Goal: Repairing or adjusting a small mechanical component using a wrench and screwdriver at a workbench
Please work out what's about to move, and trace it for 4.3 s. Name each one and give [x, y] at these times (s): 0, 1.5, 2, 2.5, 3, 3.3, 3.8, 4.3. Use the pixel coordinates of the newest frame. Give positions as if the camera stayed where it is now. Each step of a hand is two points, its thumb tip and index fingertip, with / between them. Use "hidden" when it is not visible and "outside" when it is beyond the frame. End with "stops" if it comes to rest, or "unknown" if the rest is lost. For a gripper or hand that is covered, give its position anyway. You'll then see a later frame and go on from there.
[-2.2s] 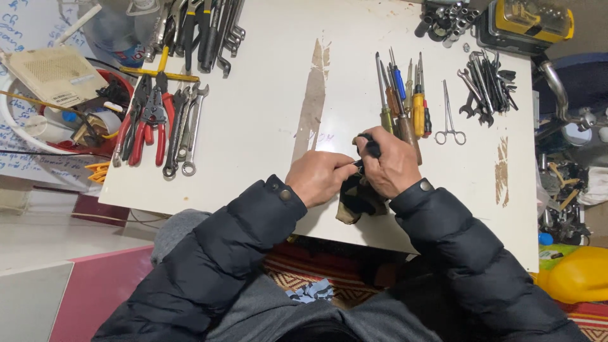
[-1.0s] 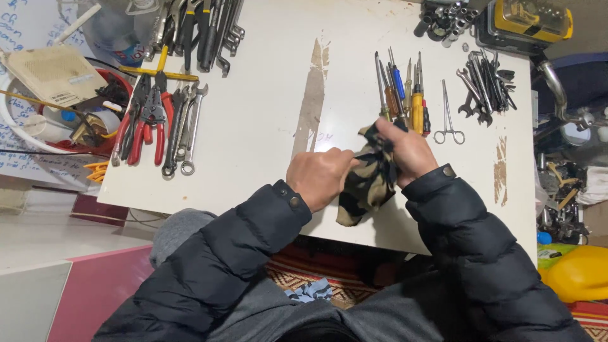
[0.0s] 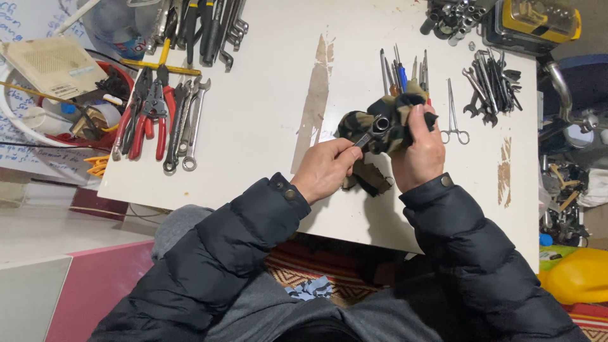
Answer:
double-ended swivel socket wrench: [357, 145] [342, 157] [339, 157] [337, 165] [339, 164] stops
camouflage cloth rag: [382, 136] [367, 145] [371, 143] [362, 151] [365, 159] stops
left hand: [357, 148]/[358, 164] [351, 150]/[354, 147] [351, 150]/[354, 135] [349, 148]/[353, 133] [349, 145]/[349, 133] [347, 146]/[351, 128] [345, 142]/[347, 120] [356, 144]/[360, 125]
right hand: [421, 103]/[405, 103] [369, 136]/[374, 116] [379, 127]/[387, 117] [368, 141]/[366, 124] [369, 138]/[377, 127] [368, 140]/[365, 127] [382, 134]/[383, 123] [374, 139]/[376, 126]

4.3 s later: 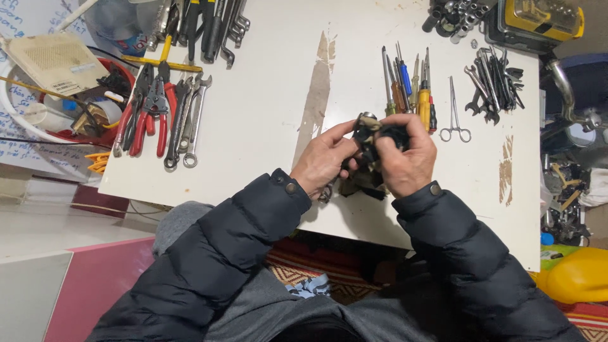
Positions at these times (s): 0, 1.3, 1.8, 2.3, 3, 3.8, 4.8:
double-ended swivel socket wrench: [344, 158] [336, 165] [341, 167] [344, 161] [341, 167] [339, 158] [335, 174]
camouflage cloth rag: [370, 155] [357, 159] [360, 161] [367, 165] [358, 172] [368, 174] [359, 178]
left hand: [358, 142]/[362, 123] [347, 144]/[352, 124] [352, 148]/[353, 130] [350, 147]/[352, 123] [349, 151]/[351, 127] [344, 135]/[342, 117] [343, 134]/[351, 128]
right hand: [377, 137]/[379, 124] [355, 140]/[359, 135] [363, 140]/[366, 133] [366, 137]/[377, 124] [362, 147]/[366, 141] [370, 137]/[374, 132] [359, 146]/[356, 134]

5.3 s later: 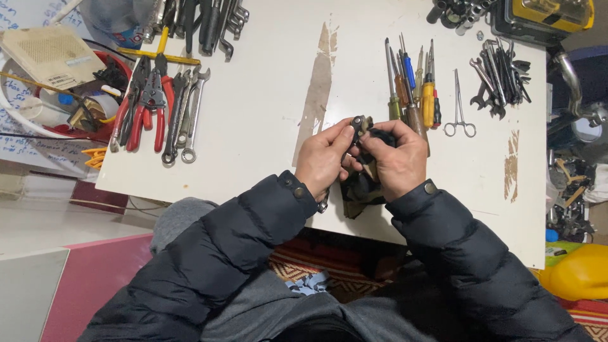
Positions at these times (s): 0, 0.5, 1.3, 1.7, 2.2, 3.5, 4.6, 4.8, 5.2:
camouflage cloth rag: [365, 174] [364, 171] [369, 152] [363, 161] [364, 161] [377, 152] [373, 156] [371, 156] [362, 167]
left hand: [349, 129]/[353, 121] [343, 127]/[347, 123] [359, 143]/[360, 133] [354, 148]/[362, 144] [357, 149]/[363, 142] [353, 137]/[355, 122] [360, 143]/[357, 120] [357, 139]/[351, 118] [348, 133]/[352, 125]
right hand: [351, 139]/[356, 132] [371, 137]/[368, 124] [388, 115]/[385, 111] [364, 124]/[363, 120] [369, 123]/[366, 120] [393, 105]/[394, 100] [386, 117]/[392, 114] [390, 117]/[394, 114] [358, 184]/[363, 142]

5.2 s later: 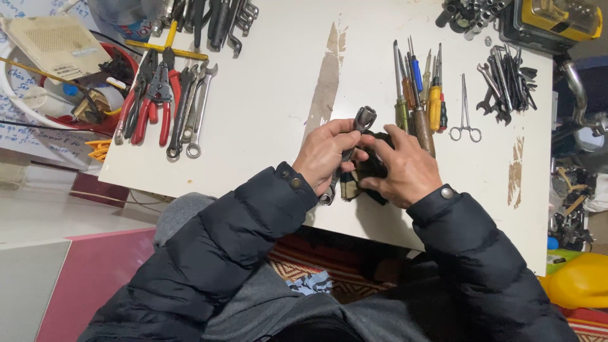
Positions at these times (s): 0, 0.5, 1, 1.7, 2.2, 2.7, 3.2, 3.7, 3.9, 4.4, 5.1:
double-ended swivel socket wrench: [345, 158] [342, 156] [342, 161] [343, 165] [339, 171] [343, 170] [343, 169] [344, 168] [346, 170] [348, 171] [346, 175]
camouflage cloth rag: [369, 167] [382, 156] [361, 133] [361, 137] [353, 136] [349, 139] [350, 143] [353, 144] [353, 146] [356, 152] [357, 155]
left hand: [356, 133]/[360, 125] [348, 111]/[358, 124] [356, 117]/[359, 139] [358, 124]/[360, 139] [359, 135]/[364, 146] [359, 121]/[365, 144] [356, 121]/[367, 139] [357, 119]/[370, 141] [361, 125]/[373, 138] [363, 123]/[372, 138] [365, 137]/[370, 145]
right hand: [364, 185]/[370, 142] [417, 127]/[419, 122] [364, 141]/[373, 127] [373, 140]/[382, 117] [369, 137]/[373, 129] [363, 138]/[363, 126] [362, 141]/[362, 134] stops

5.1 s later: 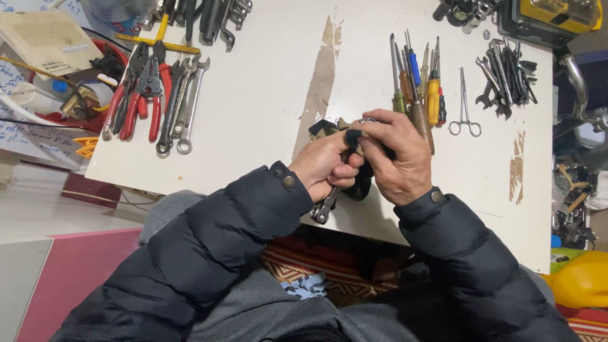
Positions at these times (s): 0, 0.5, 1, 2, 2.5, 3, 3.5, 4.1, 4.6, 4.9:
double-ended swivel socket wrench: [342, 170] [343, 165] [342, 154] [354, 143] [361, 156] [364, 114] [390, 120] [384, 129] [379, 124] [383, 131]
camouflage cloth rag: [353, 148] [376, 144] [356, 154] [351, 172] [365, 165] [421, 126] [374, 133] [379, 131] [366, 135] [382, 134]
left hand: [362, 130]/[367, 138] [355, 119]/[368, 121] [336, 114]/[341, 98] [355, 127]/[345, 137] [338, 156]/[350, 152] [332, 121]/[339, 128] [358, 128]/[359, 139] [360, 135]/[365, 160] [349, 139]/[355, 158] [351, 143]/[358, 161]
right hand: [362, 134]/[359, 124] [414, 107]/[409, 101] [357, 151]/[365, 127] [381, 159]/[369, 143] [409, 136]/[391, 132] [476, 101]/[474, 110] [379, 128]/[382, 120] [400, 114]/[400, 108] [365, 126]/[366, 129] [406, 105]/[402, 112]

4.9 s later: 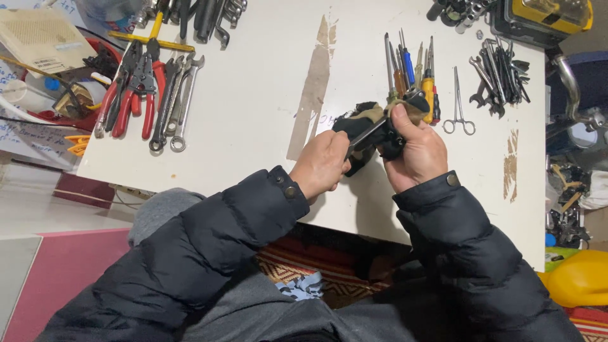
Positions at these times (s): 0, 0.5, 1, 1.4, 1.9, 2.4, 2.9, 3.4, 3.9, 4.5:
double-ended swivel socket wrench: [375, 127] [373, 130] [375, 115] [376, 126] [378, 130] [375, 129] [383, 123] [379, 113] [379, 119] [373, 114]
camouflage cloth rag: [374, 130] [368, 133] [363, 127] [360, 135] [362, 130] [375, 123] [363, 131] [360, 124] [358, 128] [353, 127]
left hand: [344, 139]/[351, 157] [345, 136]/[353, 157] [351, 114]/[353, 142] [336, 111]/[348, 150] [339, 114]/[347, 151] [337, 119]/[348, 156] [347, 107]/[347, 150] [338, 103]/[343, 145] [348, 110]/[349, 151] [339, 106]/[346, 148]
right hand: [398, 100]/[394, 107] [386, 105]/[392, 109] [364, 118]/[370, 115] [358, 128]/[356, 128] [345, 131]/[357, 117] [386, 108]/[395, 102] [363, 115]/[380, 107] [352, 123]/[357, 112] [360, 119]/[367, 113] [347, 126]/[346, 116]

